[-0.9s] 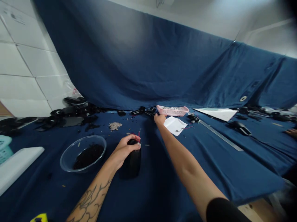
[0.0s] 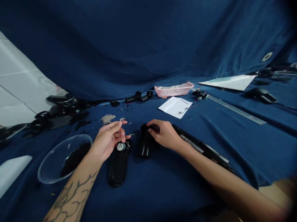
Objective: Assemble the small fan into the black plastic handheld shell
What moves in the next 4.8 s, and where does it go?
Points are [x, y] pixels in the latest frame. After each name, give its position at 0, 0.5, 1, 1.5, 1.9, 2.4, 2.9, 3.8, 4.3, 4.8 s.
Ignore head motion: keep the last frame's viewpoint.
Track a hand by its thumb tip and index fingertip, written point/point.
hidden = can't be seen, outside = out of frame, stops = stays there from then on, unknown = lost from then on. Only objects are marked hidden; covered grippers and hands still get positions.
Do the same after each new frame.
flat black shell half with wired motor: [119, 164] [120, 172] [122, 173] [118, 169] [125, 157] [124, 153] [119, 167] [118, 176] [125, 163] [131, 153]
curved glossy black handheld shell: [146, 141] [146, 147] [146, 147] [146, 147] [146, 146] [148, 118] [133, 128] [134, 134] [137, 122] [132, 123]
left hand: [123, 123]/[127, 122] [123, 124]/[125, 114] [132, 130]/[131, 115] [136, 134]/[132, 129] [135, 132]/[131, 128] [127, 128]/[124, 125] [131, 133]/[127, 127] [125, 134]/[125, 118] [134, 142]/[145, 129] [137, 137]/[135, 131]
right hand: [151, 130]/[146, 126] [146, 129]/[143, 124] [142, 132]/[139, 127] [138, 136]/[138, 140] [148, 150]/[162, 150] [151, 120]/[160, 122] [140, 138]/[147, 136] [139, 135]/[147, 136] [140, 135]/[136, 129] [141, 141]/[134, 132]

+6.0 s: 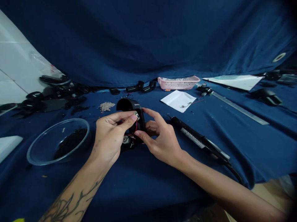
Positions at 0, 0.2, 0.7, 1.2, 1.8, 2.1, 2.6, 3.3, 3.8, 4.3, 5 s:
curved glossy black handheld shell: [134, 113] [134, 113] [133, 115] [134, 112] [133, 113] [131, 112] [135, 110] [135, 112] [133, 113] [128, 120] [122, 125]
left hand: [141, 116]/[135, 111] [141, 117]/[135, 112] [140, 118]/[137, 114] [141, 116]/[136, 114] [142, 117]/[138, 114] [140, 118]/[136, 115] [141, 117]/[137, 115] [142, 117]/[138, 116] [142, 118]/[137, 117] [142, 123]/[134, 111] [128, 114]/[127, 116]
right hand: [136, 132]/[142, 110] [136, 132]/[141, 110] [139, 134]/[141, 113] [138, 133]/[142, 112] [140, 132]/[143, 111] [138, 133]/[140, 115] [140, 130]/[144, 115] [140, 131]/[144, 116] [139, 133]/[142, 118] [136, 135]/[138, 123] [155, 112]/[155, 111]

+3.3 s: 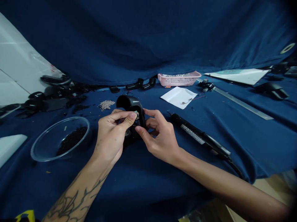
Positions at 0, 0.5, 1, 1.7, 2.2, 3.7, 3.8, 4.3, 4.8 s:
curved glossy black handheld shell: [133, 109] [132, 110] [126, 117] [121, 122] [125, 133] [126, 137] [126, 137] [121, 129] [122, 134]
small black plastic button: hidden hidden hidden hidden [142, 127] [136, 129] [136, 131] [131, 122] hidden
left hand: [140, 114]/[136, 113] [140, 115]/[136, 114] [140, 119]/[132, 108] [126, 111]/[126, 114] [131, 123]/[129, 112] [137, 128]/[139, 122] [138, 129]/[141, 123] [132, 117]/[127, 110] [134, 125]/[126, 118]
right hand: [138, 128]/[142, 113] [137, 130]/[140, 115] [135, 132]/[136, 120] [155, 109]/[155, 108] [145, 123]/[143, 125] [132, 133]/[142, 128] [131, 135]/[147, 132] [123, 132]/[133, 122] [122, 152]/[134, 136]

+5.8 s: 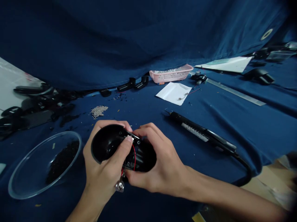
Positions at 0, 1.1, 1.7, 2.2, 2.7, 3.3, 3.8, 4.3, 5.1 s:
curved glossy black handheld shell: [123, 149] [125, 147] [125, 142] [113, 136] [114, 130] [125, 146] [123, 147] [124, 147] [131, 161]
small black plastic button: hidden hidden hidden hidden hidden [144, 130] [140, 140] [141, 143] [148, 150]
left hand: [134, 137]/[125, 130] [131, 130]/[122, 119] [129, 126]/[122, 122] [120, 130]/[117, 125] [117, 121]/[111, 117] [128, 131]/[127, 123] [134, 137]/[131, 130] [138, 145]/[132, 135] [148, 133]/[140, 117]
right hand: [128, 170]/[132, 139] [139, 146]/[131, 127] [128, 102]/[124, 102] [85, 96]/[88, 93] [119, 87]/[121, 91] [144, 133]/[142, 130] [143, 152]/[143, 142] [141, 154]/[144, 147] [144, 162]/[148, 154]

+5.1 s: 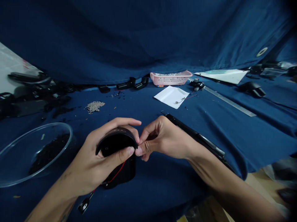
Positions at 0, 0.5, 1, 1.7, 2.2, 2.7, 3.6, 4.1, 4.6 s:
flat black shell half with wired motor: [109, 183] [109, 183] [109, 183] [109, 183] [109, 183] [109, 183] [109, 183] [109, 183] [121, 178]
curved glossy black handheld shell: [119, 154] [116, 140] [112, 138] [112, 145] [110, 147] [107, 148] [109, 145] [108, 127] [102, 118]
left hand: [139, 128]/[135, 113] [127, 128]/[122, 117] [123, 122]/[111, 114] [122, 127]/[115, 119] [118, 128]/[110, 122] [118, 130]/[117, 126] unknown
right hand: [132, 157]/[138, 150] [120, 162]/[124, 134] [118, 172]/[118, 126] [122, 176]/[116, 128] [120, 173]/[122, 125] [117, 172]/[120, 126] [122, 171]/[117, 136] [117, 157]/[121, 122] [128, 154]/[128, 128]

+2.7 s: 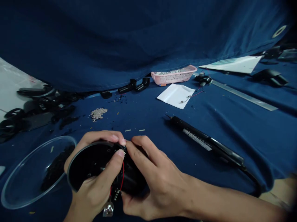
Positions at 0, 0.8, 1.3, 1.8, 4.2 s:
flat black shell half with wired motor: [112, 194] [112, 194] [112, 194] [130, 187] [141, 193]
curved glossy black handheld shell: [109, 168] [112, 163] [109, 142] [104, 130] [93, 187]
right hand: [123, 191]/[121, 142] [128, 190]/[119, 152] [122, 173]/[123, 134] [134, 166]/[132, 137] [117, 174]/[108, 186]

